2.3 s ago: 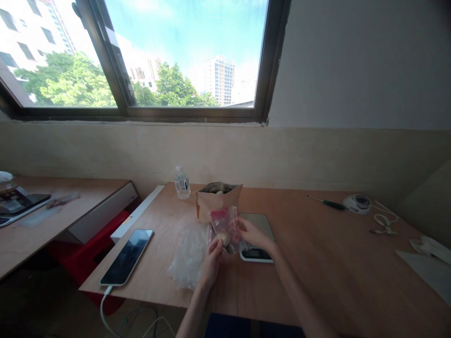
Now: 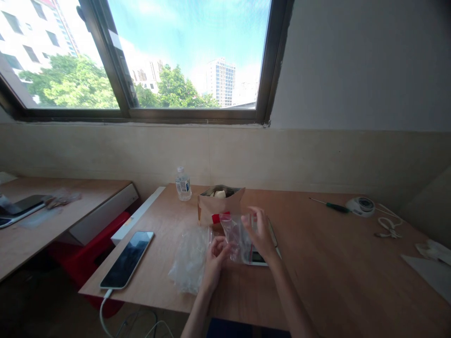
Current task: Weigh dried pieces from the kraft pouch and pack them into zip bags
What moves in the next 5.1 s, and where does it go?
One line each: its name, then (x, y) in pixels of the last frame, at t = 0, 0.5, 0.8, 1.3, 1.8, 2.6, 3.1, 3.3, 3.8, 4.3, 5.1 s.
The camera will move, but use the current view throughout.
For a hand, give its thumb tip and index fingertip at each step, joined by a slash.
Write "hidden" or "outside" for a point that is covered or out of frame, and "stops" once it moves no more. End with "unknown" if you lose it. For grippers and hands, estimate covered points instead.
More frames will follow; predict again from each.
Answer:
clear zip bag: (236, 238) (259, 232) (241, 250) (198, 258) (204, 260) stops
left hand: (229, 246)/(227, 242) (245, 245)/(246, 237) (233, 232)/(235, 237) (188, 239)/(187, 239) (214, 250)/(214, 238) (213, 250)/(211, 236) (212, 249)/(210, 236) (213, 249)/(211, 236) (206, 235)/(209, 232) (225, 190)/(225, 193) (226, 181)/(224, 177)
right hand: (245, 216)/(246, 210) (274, 211)/(270, 217) (252, 222)/(245, 226) (273, 241)/(266, 244) (280, 255)/(270, 255) (287, 254)/(274, 252) (301, 252)/(281, 254) (301, 252)/(281, 256) (298, 252)/(279, 258) stops

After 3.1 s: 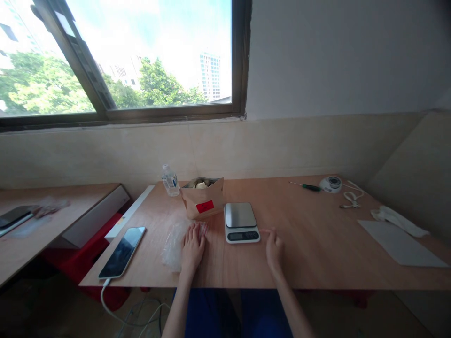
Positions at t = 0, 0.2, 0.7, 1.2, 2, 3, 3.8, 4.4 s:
small tan dried piece: hidden hidden hidden hidden (196, 170) (234, 208) stops
left hand: (201, 236)/(199, 225) (201, 236)/(199, 225) (190, 223)/(194, 220) (204, 182)/(206, 184) (203, 174)/(201, 170) (217, 186)/(218, 185) (208, 191)/(206, 189) (208, 192)/(208, 192)

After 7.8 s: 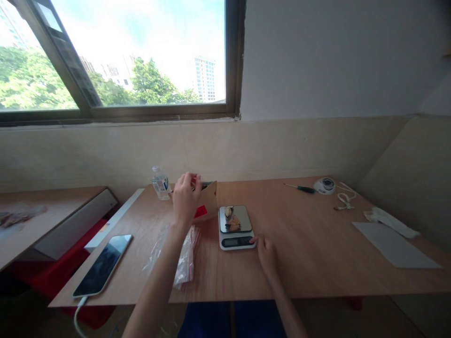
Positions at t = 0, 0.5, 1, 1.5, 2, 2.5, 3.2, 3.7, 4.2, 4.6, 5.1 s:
clear zip bag: (180, 256) (180, 256) (180, 256) (180, 256) (180, 256) (180, 256) (180, 256) (180, 256) (180, 256) (173, 256) (211, 237)
pale beige dried slices: hidden hidden hidden (193, 178) (243, 221) (243, 229) (238, 213) (234, 214) stops
left hand: (200, 181)/(202, 182) (202, 197)/(207, 197) unknown
right hand: (260, 231)/(250, 241) (260, 232)/(250, 242) (260, 232)/(250, 242) (260, 232)/(250, 243) (263, 232)/(251, 241) (247, 225)/(246, 219) (242, 210)/(244, 212) (251, 218)/(248, 214) (270, 231)/(266, 230) (267, 234)/(264, 233) (226, 238)/(219, 239)

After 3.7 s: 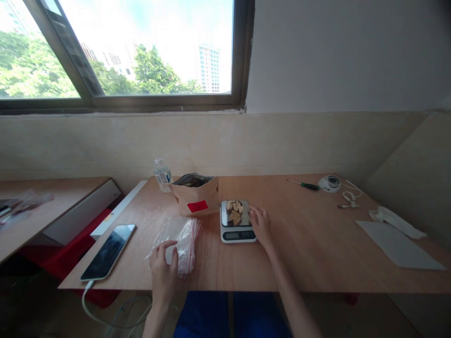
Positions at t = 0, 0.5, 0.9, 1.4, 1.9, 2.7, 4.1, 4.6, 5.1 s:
clear zip bag: (179, 242) (179, 242) (175, 250) (214, 237) (198, 255) (215, 242) hidden (217, 248) (217, 247)
brown dried slices: (235, 218) (235, 218) (235, 218) (235, 218) (235, 218) hidden (226, 227) (222, 232) (221, 232)
left hand: (176, 249)/(176, 244) (192, 241)/(186, 241) (193, 241)/(191, 243) (225, 239)/(228, 230) (196, 224)/(200, 216) (209, 220)/(216, 217) unknown
right hand: (253, 213)/(250, 209) (272, 227)/(268, 226) (269, 230)/(265, 228) (228, 232)/(221, 233) (244, 211)/(240, 208) (230, 220)/(235, 204) (226, 225)/(218, 221) (236, 198)/(231, 197) (231, 212)/(233, 203)

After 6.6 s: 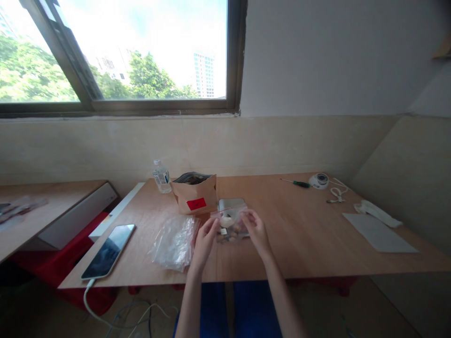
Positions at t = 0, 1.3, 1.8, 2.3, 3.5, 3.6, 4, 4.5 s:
clear zip bag: (232, 225) (237, 237) (237, 237) (237, 237) (236, 236) (236, 237) (237, 237) (236, 240)
pale beige dried slices: (237, 227) (239, 235) (240, 237) (241, 238) (241, 238) (241, 239) (241, 238) (240, 243)
left hand: (220, 221)/(224, 220) (217, 226)/(219, 227) (217, 226)/(217, 225) (218, 227)/(219, 226) (222, 228)/(223, 227) (222, 228)/(223, 227) (222, 226)/(223, 226) (225, 231)/(226, 229)
right hand: (243, 214)/(241, 213) (257, 224)/(255, 225) (257, 224)/(255, 224) (256, 225)/(253, 223) (249, 225)/(247, 225) (249, 226)/(248, 224) (250, 225)/(249, 224) (247, 229)/(245, 228)

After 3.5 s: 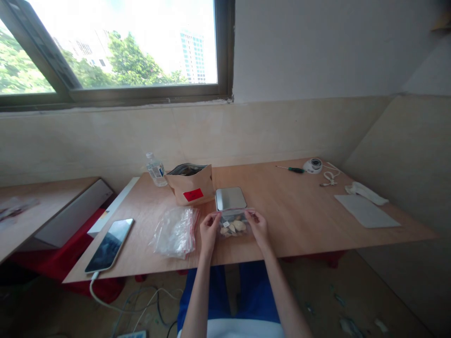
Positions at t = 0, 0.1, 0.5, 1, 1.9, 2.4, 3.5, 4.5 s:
left hand: (219, 217)/(221, 216) (220, 217)/(221, 216) (220, 215)/(220, 215) (223, 219)/(224, 218) (230, 221)/(232, 221) (234, 219)/(234, 218) (230, 221)/(231, 220) (219, 217)/(225, 221)
right hand: (246, 213)/(244, 212) (246, 213)/(245, 212) (247, 213)/(246, 212) (244, 216)/(242, 216) (234, 219)/(233, 220) (240, 215)/(238, 219) (242, 218)/(241, 220) (249, 217)/(248, 216)

